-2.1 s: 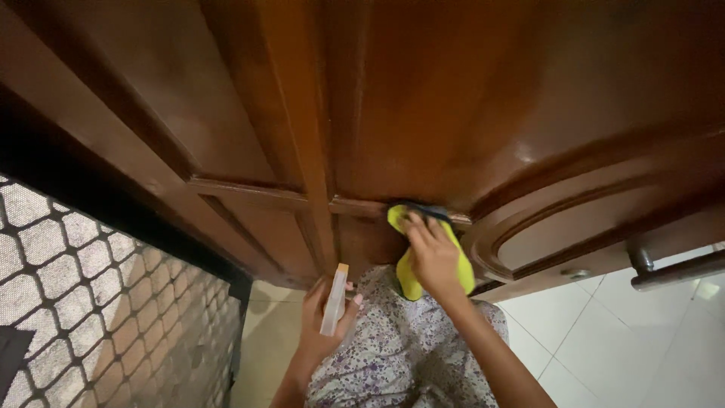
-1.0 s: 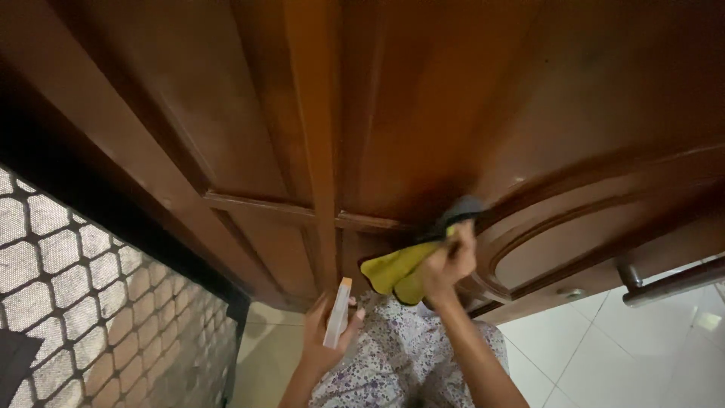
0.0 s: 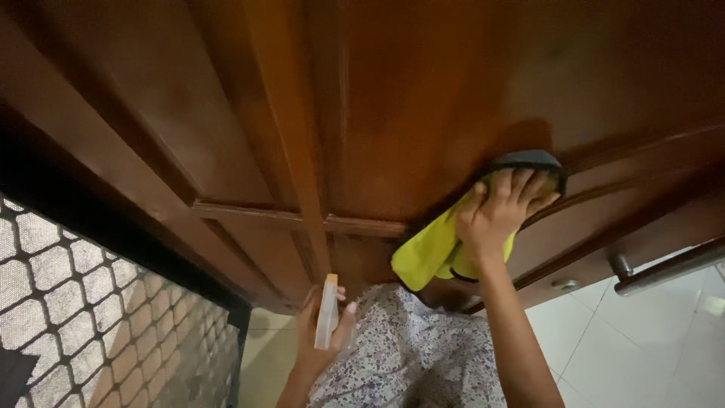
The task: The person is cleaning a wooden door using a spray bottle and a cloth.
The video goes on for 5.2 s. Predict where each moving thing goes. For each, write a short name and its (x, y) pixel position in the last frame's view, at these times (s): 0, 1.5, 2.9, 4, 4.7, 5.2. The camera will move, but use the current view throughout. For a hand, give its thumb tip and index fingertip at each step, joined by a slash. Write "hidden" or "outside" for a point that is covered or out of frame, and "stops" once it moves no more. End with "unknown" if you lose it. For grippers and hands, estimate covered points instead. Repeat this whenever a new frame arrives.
yellow and grey cloth: (473, 224) (468, 218) (371, 129) (350, 115) (337, 187) (340, 217)
clear spray bottle with orange nozzle: (330, 315) (335, 264) (319, 315) (313, 317) (312, 319) (303, 323)
left hand: (351, 306)/(340, 296) (363, 254)/(352, 241) (346, 309)/(336, 294) (340, 309)/(331, 297) (339, 312)/(329, 300) (331, 313)/(318, 303)
right hand: (486, 184)/(512, 165) (438, 185)/(450, 172) (310, 64)/(311, 9) (278, 3)/outside (295, 160)/(282, 128) (305, 200)/(294, 177)

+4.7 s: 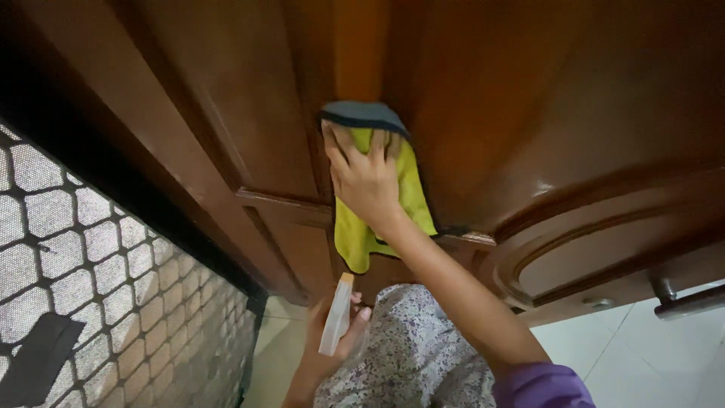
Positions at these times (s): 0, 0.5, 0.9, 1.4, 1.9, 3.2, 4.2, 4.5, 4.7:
yellow and grey cloth: (375, 187) (373, 217) (378, 237) (365, 238) (374, 252) (380, 258) (379, 271) (389, 274) (421, 280)
clear spray bottle with orange nozzle: (339, 317) (330, 320) (321, 321) (318, 319) (322, 322) (326, 328) (340, 331) stops
left hand: (366, 312)/(356, 299) (358, 313)/(346, 301) (350, 313)/(337, 300) (343, 312)/(332, 299) (348, 317)/(338, 303) (351, 320)/(340, 308) (365, 325)/(356, 310) (365, 326)/(355, 312) (370, 323)/(361, 310)
right hand: (336, 157)/(327, 124) (338, 197)/(330, 174) (360, 224)/(340, 207) (360, 223)/(339, 202) (367, 243)/(344, 224) (387, 245)/(370, 219) (379, 254)/(361, 228) (404, 265)/(387, 237) (456, 277)/(440, 244)

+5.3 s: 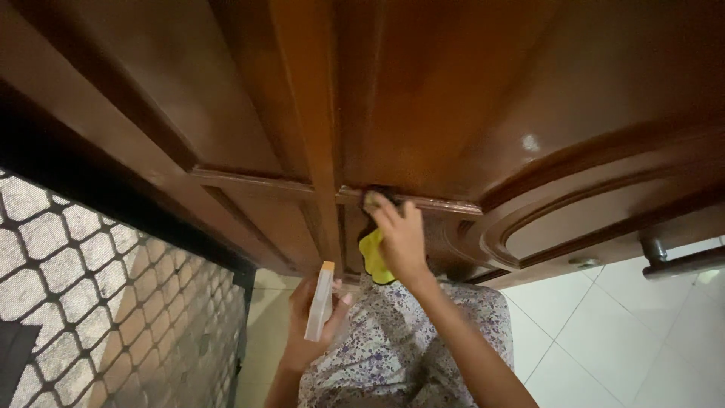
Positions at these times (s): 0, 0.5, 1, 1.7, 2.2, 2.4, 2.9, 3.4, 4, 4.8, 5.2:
yellow and grey cloth: (377, 243) (386, 242) (433, 251) (476, 245) (466, 222) (473, 201) (496, 213) (491, 224) (528, 206) (491, 220) (575, 194)
clear spray bottle with orange nozzle: (322, 305) (326, 305) (343, 305) (344, 306) (340, 305) (339, 305) (340, 304) (339, 305) (340, 305) (345, 304) (348, 305)
left hand: (348, 297)/(335, 286) (352, 297)/(341, 287) (370, 298)/(359, 285) (370, 299)/(357, 287) (365, 298)/(356, 284) (366, 298)/(356, 289) (367, 297)/(356, 284) (365, 298)/(356, 286) (365, 300)/(355, 288) (369, 299)/(360, 287) (373, 302)/(360, 277)
right hand: (388, 232)/(368, 207) (408, 241)/(393, 210) (461, 244)/(456, 215) (517, 223)/(523, 210) (449, 196)/(472, 171) (493, 154)/(543, 136) (493, 170)/(518, 143) (482, 198)/(495, 174) (540, 169)/(584, 138) (501, 190)/(525, 166) (615, 148)/(681, 121)

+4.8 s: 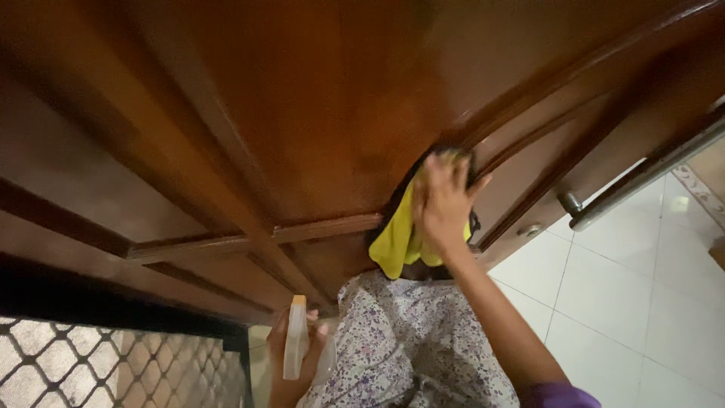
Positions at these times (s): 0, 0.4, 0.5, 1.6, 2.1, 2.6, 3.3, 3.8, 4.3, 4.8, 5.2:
yellow and grey cloth: (419, 215) (469, 174) (498, 158) (535, 169) (522, 179) (529, 183) (462, 222) (446, 240) (438, 237) (450, 225) (461, 214)
clear spray bottle with orange nozzle: (298, 340) (302, 339) (302, 339) (312, 339) (318, 331) (321, 329) (325, 329) (321, 333) (321, 333) (322, 335) (314, 337)
left hand: (322, 327)/(310, 319) (328, 329)/(308, 308) (328, 327)/(315, 311) (337, 326)/(327, 317) (342, 322)/(330, 307) (348, 317)/(336, 308) (351, 317)/(343, 309) (345, 321)/(337, 312) (347, 322)/(338, 313) (349, 322)/(340, 312) (341, 325)/(331, 316)
right hand: (421, 184)/(432, 157) (489, 123)/(528, 87) (532, 89)/(581, 54) (581, 109)/(647, 83) (548, 135)/(603, 108) (561, 129)/(621, 104) (446, 196)/(477, 174) (438, 229)/(437, 207) (432, 221)/(440, 199) (445, 201)/(462, 180) (463, 179)/(488, 157)

